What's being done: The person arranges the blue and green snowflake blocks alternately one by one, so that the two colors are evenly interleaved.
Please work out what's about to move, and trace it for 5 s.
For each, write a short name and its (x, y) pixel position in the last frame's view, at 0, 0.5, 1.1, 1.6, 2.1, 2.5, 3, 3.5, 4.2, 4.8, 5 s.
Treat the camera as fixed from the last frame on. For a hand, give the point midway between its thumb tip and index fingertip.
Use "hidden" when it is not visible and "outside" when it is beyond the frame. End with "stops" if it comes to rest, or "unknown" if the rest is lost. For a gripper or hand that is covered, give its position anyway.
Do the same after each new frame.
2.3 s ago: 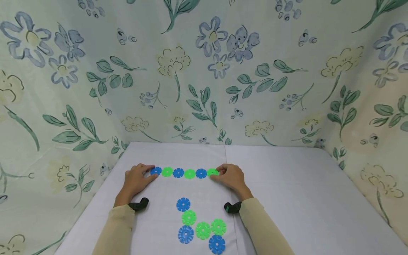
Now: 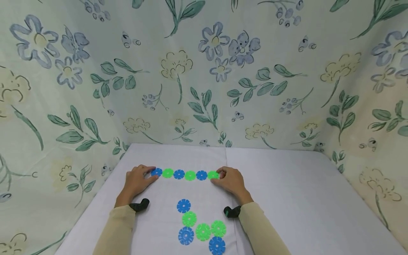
right hand: (218, 178) (218, 175) (221, 173) (221, 172) (219, 173) (217, 173) (213, 171) (205, 174) (194, 184) (189, 196) (189, 199)

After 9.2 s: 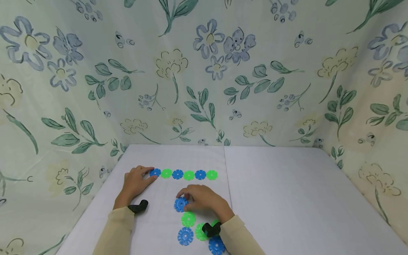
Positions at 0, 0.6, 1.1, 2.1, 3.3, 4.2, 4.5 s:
blue snowflake block: (181, 205) (182, 205) (183, 204) (189, 187) (215, 164) (226, 162) (225, 165)
right hand: (183, 205) (184, 205) (186, 206) (192, 189) (218, 165) (230, 163) (229, 166)

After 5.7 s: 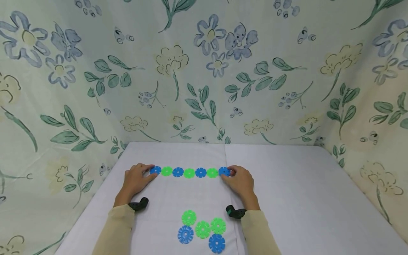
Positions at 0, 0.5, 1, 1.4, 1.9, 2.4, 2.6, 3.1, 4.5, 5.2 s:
right hand: (228, 173) (228, 174) (228, 174) (228, 175) (228, 173) (227, 168) (227, 164) (230, 166) (224, 191) (221, 207)

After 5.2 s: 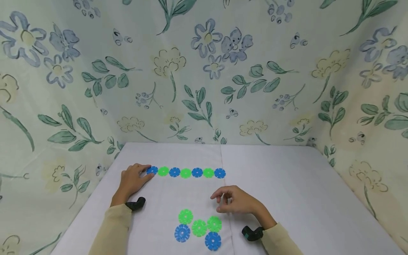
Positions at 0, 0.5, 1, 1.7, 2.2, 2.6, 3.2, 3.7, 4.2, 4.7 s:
right hand: (217, 205) (217, 217) (217, 222) (218, 224) (218, 225) (219, 225) (219, 226) (219, 226) (220, 224) (218, 223)

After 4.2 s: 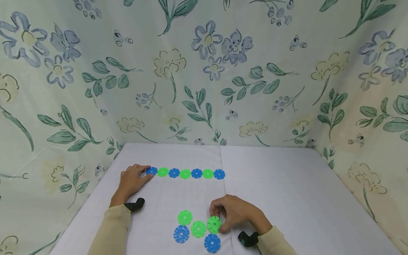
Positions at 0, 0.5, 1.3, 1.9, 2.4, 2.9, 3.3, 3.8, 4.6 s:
green snowflake block: (214, 225) (213, 223) (214, 217) (218, 198) (225, 180) (230, 170) (232, 165) (233, 165) (231, 169)
right hand: (219, 225) (218, 224) (219, 218) (223, 201) (229, 183) (234, 172) (237, 167) (237, 167) (236, 171)

